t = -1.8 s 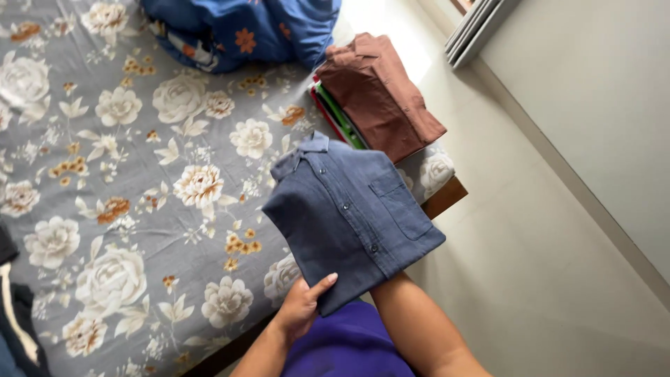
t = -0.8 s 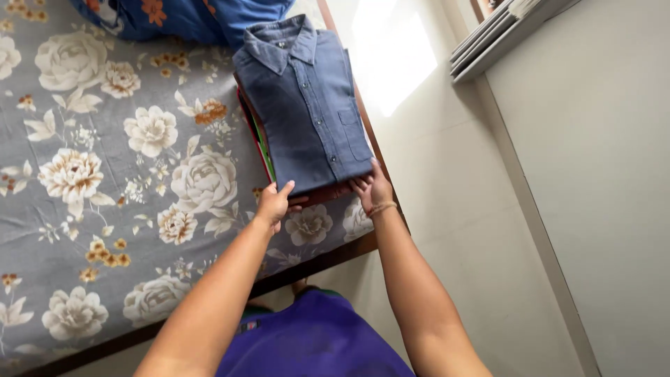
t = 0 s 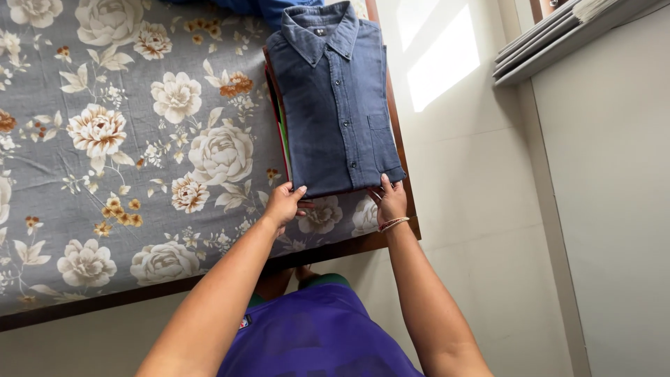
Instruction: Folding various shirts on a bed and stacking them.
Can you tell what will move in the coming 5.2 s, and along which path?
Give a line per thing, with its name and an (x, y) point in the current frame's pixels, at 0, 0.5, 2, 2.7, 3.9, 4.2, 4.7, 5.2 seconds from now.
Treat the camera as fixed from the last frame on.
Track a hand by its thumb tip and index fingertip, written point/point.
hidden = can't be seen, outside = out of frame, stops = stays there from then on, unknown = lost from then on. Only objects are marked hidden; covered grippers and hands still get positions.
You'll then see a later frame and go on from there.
left hand: (305, 187)/(308, 188) (306, 187)/(310, 187) (203, 229)/(209, 226) outside outside outside outside outside
right hand: (384, 177)/(383, 171) (383, 173)/(382, 168) (285, 208)/(277, 218) (21, 279)/(25, 287) outside outside outside outside

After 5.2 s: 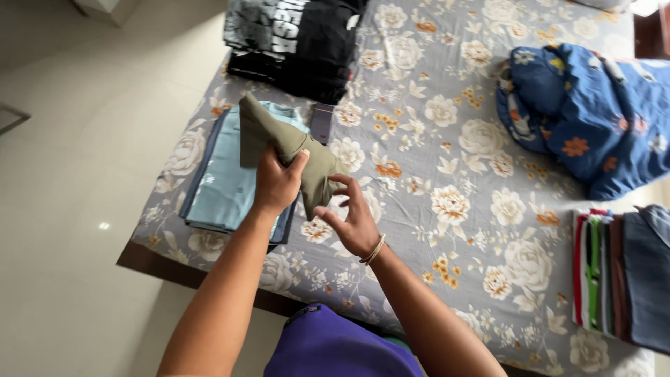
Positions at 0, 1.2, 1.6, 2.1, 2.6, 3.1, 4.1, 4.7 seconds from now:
olive green button-up shirt: (288, 147) (610, 292) (516, 273) (543, 276) (601, 283) (492, 250) (457, 240) (470, 234)
left hand: (303, 149)/(295, 139) (548, 280)/(559, 283) (482, 297)/(484, 284) (530, 293)/(522, 283) (524, 235)/(528, 229) (359, 178)/(359, 175) (357, 205)/(351, 204) (375, 215)/(369, 207)
right hand: (315, 214)/(332, 177) (629, 338)/(595, 301) (543, 325)/(536, 332) (562, 310)/(559, 306) (537, 281)/(544, 273) (510, 294)/(507, 295) (506, 273)/(510, 281) (465, 221)/(461, 219)

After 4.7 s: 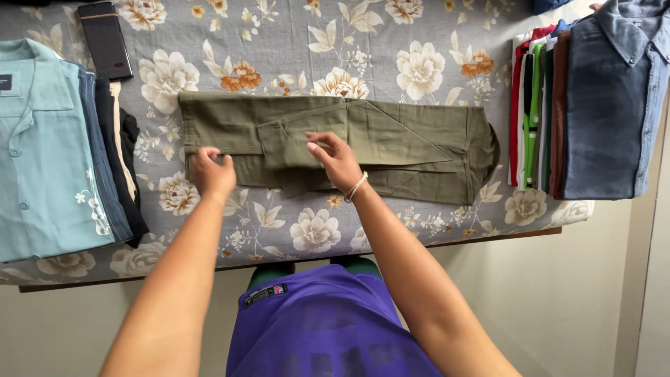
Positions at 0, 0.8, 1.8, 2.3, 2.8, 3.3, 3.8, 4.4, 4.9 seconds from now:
olive green button-up shirt: (337, 147) (333, 153) (331, 190) (329, 196) (333, 194) (346, 170) (340, 167) (328, 166) (329, 168)
left hand: (228, 158)/(214, 152) (211, 178)/(209, 180) (261, 222)/(257, 220) (283, 231)/(284, 197) (260, 182)/(269, 171) (258, 108)/(232, 76) (215, 174)/(223, 168) (207, 222)/(170, 235) (208, 239)/(193, 236)
right hand: (309, 148)/(308, 142) (394, 188)/(393, 195) (351, 227)/(359, 224) (399, 211)/(402, 195) (429, 176)/(426, 174) (434, 92)/(446, 71) (404, 205)/(411, 185) (457, 213)/(489, 222) (465, 214)/(465, 219)

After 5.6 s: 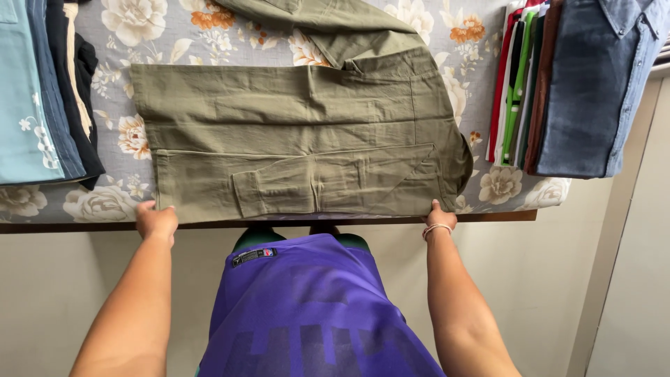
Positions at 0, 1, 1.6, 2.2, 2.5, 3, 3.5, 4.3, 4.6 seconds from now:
olive green button-up shirt: (306, 139) (309, 121) (312, 123) (320, 155) (320, 162) (307, 163) (310, 167) (317, 167) (316, 166)
left hand: (173, 207)/(149, 204) (275, 64)/(275, 56) (275, 94)/(274, 72) (264, 165)/(269, 158) (251, 176)/(253, 167) (248, 177)/(251, 167) (250, 183)/(249, 170) (180, 150)/(146, 136) (166, 125)/(151, 125)
right hand: (437, 199)/(448, 209) (404, 36)/(431, 26) (408, 43)/(418, 37) (407, 148)/(418, 143) (404, 176)/(409, 170) (420, 148)/(435, 145) (395, 160)/(414, 141) (392, 163)/(407, 143) (393, 160)/(407, 141)

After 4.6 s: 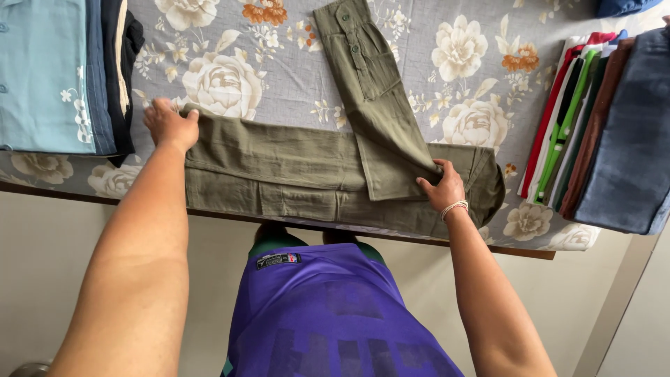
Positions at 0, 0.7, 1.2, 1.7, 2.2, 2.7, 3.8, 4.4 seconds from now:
olive green button-up shirt: (337, 175) (335, 172) (340, 173) (350, 169) (362, 174) (348, 171) (357, 192) (350, 183)
left hand: (191, 112)/(176, 109) (196, 110)/(177, 106) (330, 144)/(340, 124) (408, 136)/(410, 135) (371, 125)/(375, 118) (322, 223)/(328, 219) (346, 186)/(351, 176) (367, 205)/(367, 206)
right hand: (419, 180)/(436, 162) (420, 179)/(436, 162) (420, 172)/(440, 148) (441, 188)/(445, 172) (455, 187)/(460, 177) (458, 209)/(454, 206) (456, 206)/(469, 193) (413, 197)/(408, 194)

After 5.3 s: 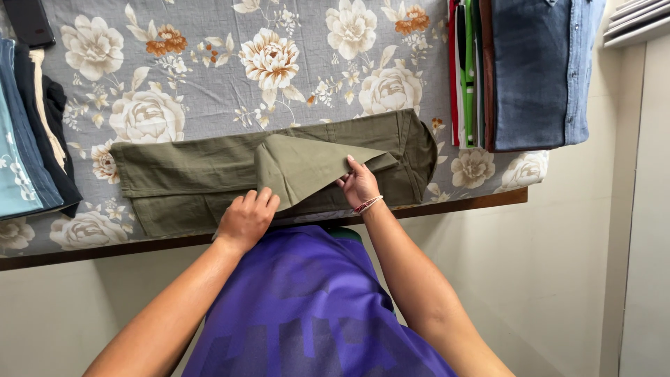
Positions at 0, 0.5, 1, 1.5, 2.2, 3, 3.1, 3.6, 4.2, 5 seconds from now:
left hand: (266, 205)/(266, 205) (264, 197)/(248, 178) (241, 170)/(230, 164) (215, 189)/(206, 177) (252, 208)/(252, 173) (240, 185)/(222, 156) (237, 175)/(217, 149) (228, 165)/(225, 158) (266, 197)/(269, 173) (256, 206)/(253, 171)
right hand: (350, 158)/(345, 155) (356, 160)/(367, 160) (360, 152)/(362, 150) (360, 151)/(363, 149) (333, 188)/(337, 159) (379, 157)/(392, 149) (379, 153)/(387, 153) (383, 167)/(388, 171) (352, 183)/(353, 158) (345, 194)/(352, 165)

